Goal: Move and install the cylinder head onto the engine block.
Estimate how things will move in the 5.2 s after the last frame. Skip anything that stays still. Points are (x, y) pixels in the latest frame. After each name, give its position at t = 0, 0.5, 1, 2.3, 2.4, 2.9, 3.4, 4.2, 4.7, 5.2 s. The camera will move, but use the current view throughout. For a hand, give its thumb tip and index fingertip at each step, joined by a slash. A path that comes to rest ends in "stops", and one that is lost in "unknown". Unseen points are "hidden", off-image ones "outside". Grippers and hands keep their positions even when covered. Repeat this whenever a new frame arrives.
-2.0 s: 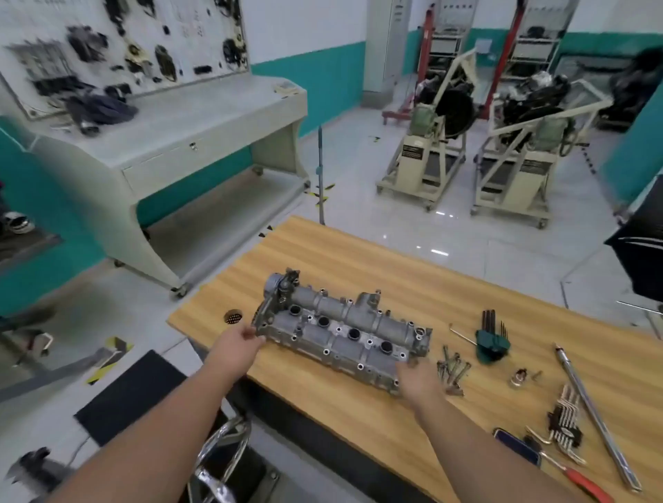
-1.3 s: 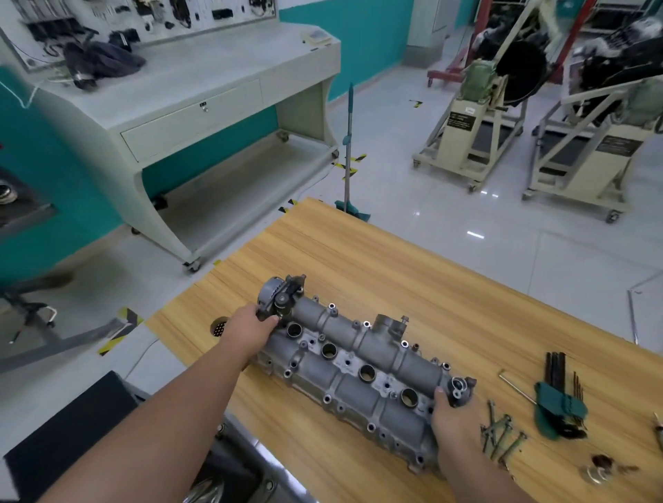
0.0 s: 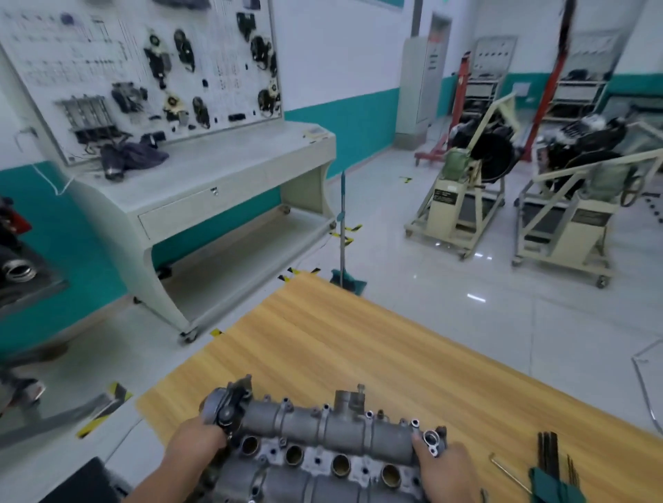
grey aluminium cylinder head: (319, 460) outside outside hidden hidden hidden hidden hidden hidden hidden
left hand: (220, 441)/(216, 437) outside unknown

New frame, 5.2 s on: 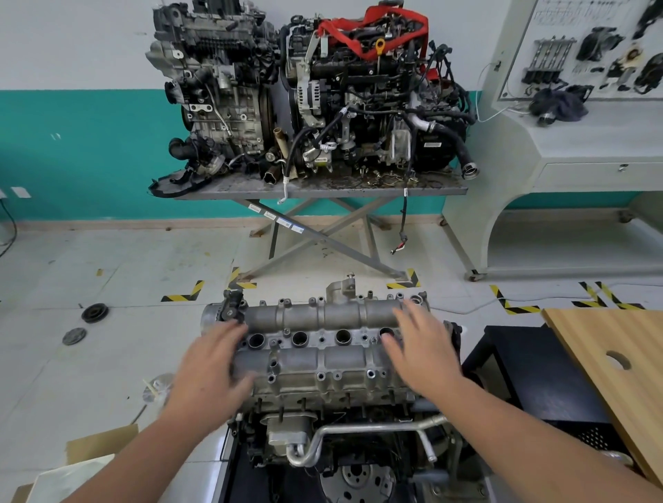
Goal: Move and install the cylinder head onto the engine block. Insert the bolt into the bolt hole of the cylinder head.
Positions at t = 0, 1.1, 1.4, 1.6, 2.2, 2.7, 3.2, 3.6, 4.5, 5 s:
grey aluminium cylinder head: (321, 343) (322, 346) (321, 345) (321, 345) (321, 345) (320, 346) (321, 348) (337, 360) hidden hidden
left hand: (254, 376)/(244, 325) (295, 386)/(298, 338) (293, 386)/(295, 342) (293, 385)/(295, 340) (298, 384)/(297, 340) (299, 386)/(298, 338) (297, 386)/(300, 339) (471, 387)/(451, 358) outside outside
right hand: (384, 332)/(394, 309) (386, 383)/(382, 334) (387, 382)/(387, 334) (388, 385)/(385, 331) (392, 384)/(385, 332) (389, 385)/(389, 334) (395, 387)/(391, 336) (554, 428)/(546, 394) outside outside

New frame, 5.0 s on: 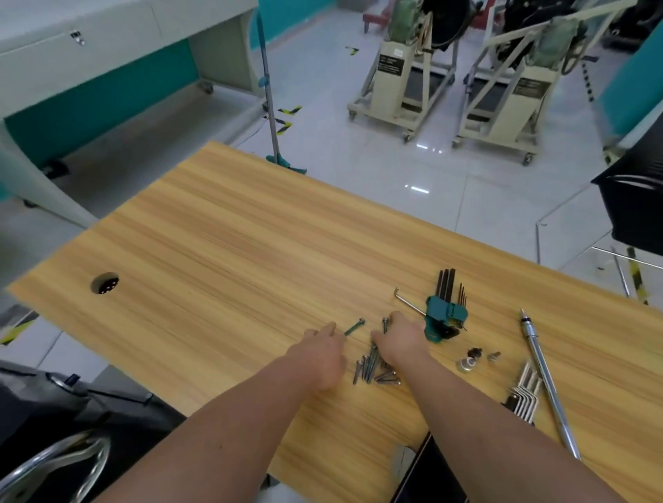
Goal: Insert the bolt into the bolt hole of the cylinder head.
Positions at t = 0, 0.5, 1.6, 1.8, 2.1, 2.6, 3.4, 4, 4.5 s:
bunch of long bolts: (370, 361) (363, 359) (356, 359) (362, 353) (386, 326) (381, 332) (377, 338) (295, 295) outside
left hand: (345, 355)/(342, 331) (357, 371)/(351, 360) (331, 384)/(354, 361) (332, 382)/(353, 363) (345, 377)/(360, 358) (351, 382)/(358, 363) (377, 353)/(367, 322) (274, 333)/(293, 330) unknown
right hand: (375, 328)/(391, 323) (367, 337)/(374, 325) (361, 348)/(365, 321) (371, 328)/(366, 313) (388, 303)/(383, 289) (391, 326)/(381, 314) (372, 330)/(365, 318) (290, 269)/(279, 250) outside

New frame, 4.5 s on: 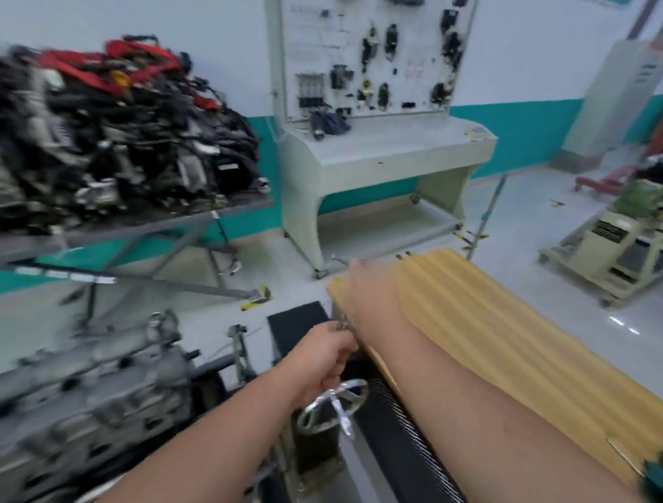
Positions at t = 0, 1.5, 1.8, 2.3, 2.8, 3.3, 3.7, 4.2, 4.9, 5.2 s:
bunch of long bolts: (345, 319) outside outside outside outside outside (20, 416) (40, 433) (34, 440) (34, 439)
long steel bolt: hidden hidden hidden hidden hidden (33, 350) (170, 327) (151, 350) (145, 377) (144, 380)
left hand: (346, 343)/(337, 340) outside outside outside/(12, 401) outside/(10, 397) (8, 395)/(20, 393) (34, 406)/(48, 408) (54, 424)/(65, 424) (46, 435)/(60, 431) (47, 435)/(59, 432)
right hand: (345, 262)/(346, 273) outside outside (6, 335)/outside outside (29, 316)/(8, 336) (155, 330)/(164, 330) (140, 352)/(144, 368) (141, 374)/(144, 389) (146, 369)/(149, 393)

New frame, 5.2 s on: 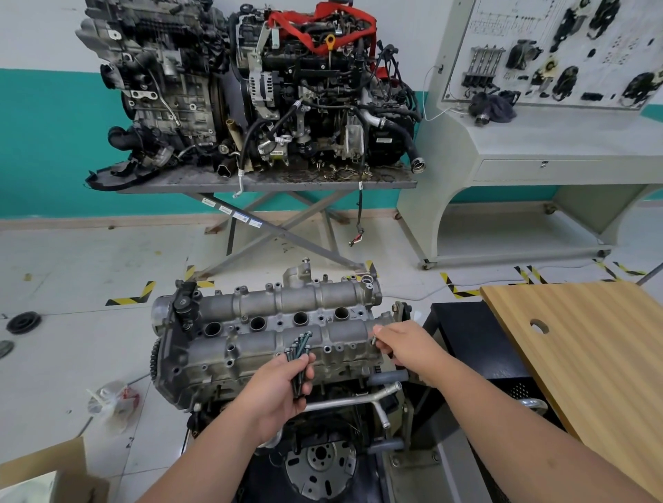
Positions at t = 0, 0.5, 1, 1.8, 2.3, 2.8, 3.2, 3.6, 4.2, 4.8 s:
bunch of long bolts: (298, 360) (308, 357) (303, 355) (286, 354) (272, 360) (255, 366) (248, 368) (259, 370) (250, 376) (233, 382)
long steel bolt: hidden hidden hidden (321, 329) (327, 331) (322, 342) (325, 345) hidden hidden hidden
long steel bolt: hidden hidden hidden hidden hidden hidden hidden hidden (264, 353) (279, 344)
left hand: (308, 360)/(314, 361) (318, 359)/(324, 360) (314, 359)/(317, 362) (294, 349)/(302, 350) (280, 359)/(289, 352) (260, 366)/(269, 358) (254, 367)/(263, 360) (267, 370)/(277, 363) (261, 375)/(273, 369) (241, 379)/(251, 375)
right hand: (375, 328)/(379, 351) (374, 332)/(376, 343) (310, 335)/(310, 339) (328, 310)/(339, 304) (325, 327)/(334, 326) (321, 333)/(333, 337) (334, 346)/(336, 357) (306, 336)/(300, 332) (263, 368)/(256, 344) (279, 328)/(280, 329)

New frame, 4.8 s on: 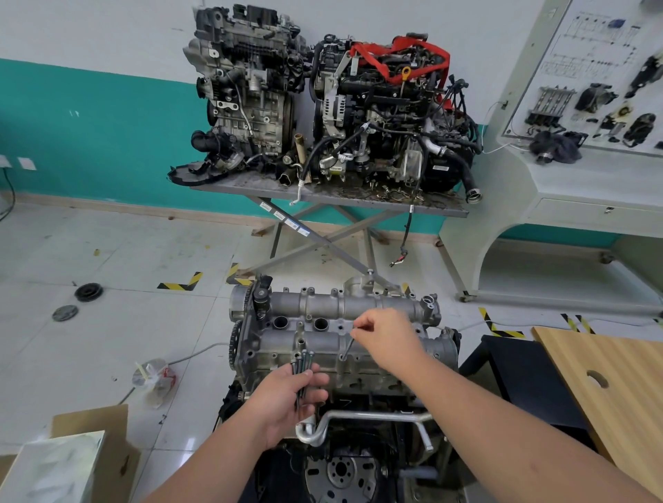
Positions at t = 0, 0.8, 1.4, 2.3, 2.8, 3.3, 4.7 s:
bunch of long bolts: (301, 373) (300, 373) (299, 372) (276, 387) (272, 388) (273, 387) (244, 391)
left hand: (310, 372)/(316, 371) (307, 375)/(314, 370) (307, 374)/(315, 369) (286, 385)/(296, 379) (282, 388)/(290, 381) (282, 386)/(291, 379) (256, 381)/(268, 375)
right hand: (351, 331)/(351, 332) (345, 347)/(344, 349) (354, 352)/(338, 350) (309, 324)/(306, 321) (302, 338)/(299, 337) (295, 346)/(293, 345) (258, 334)/(254, 328)

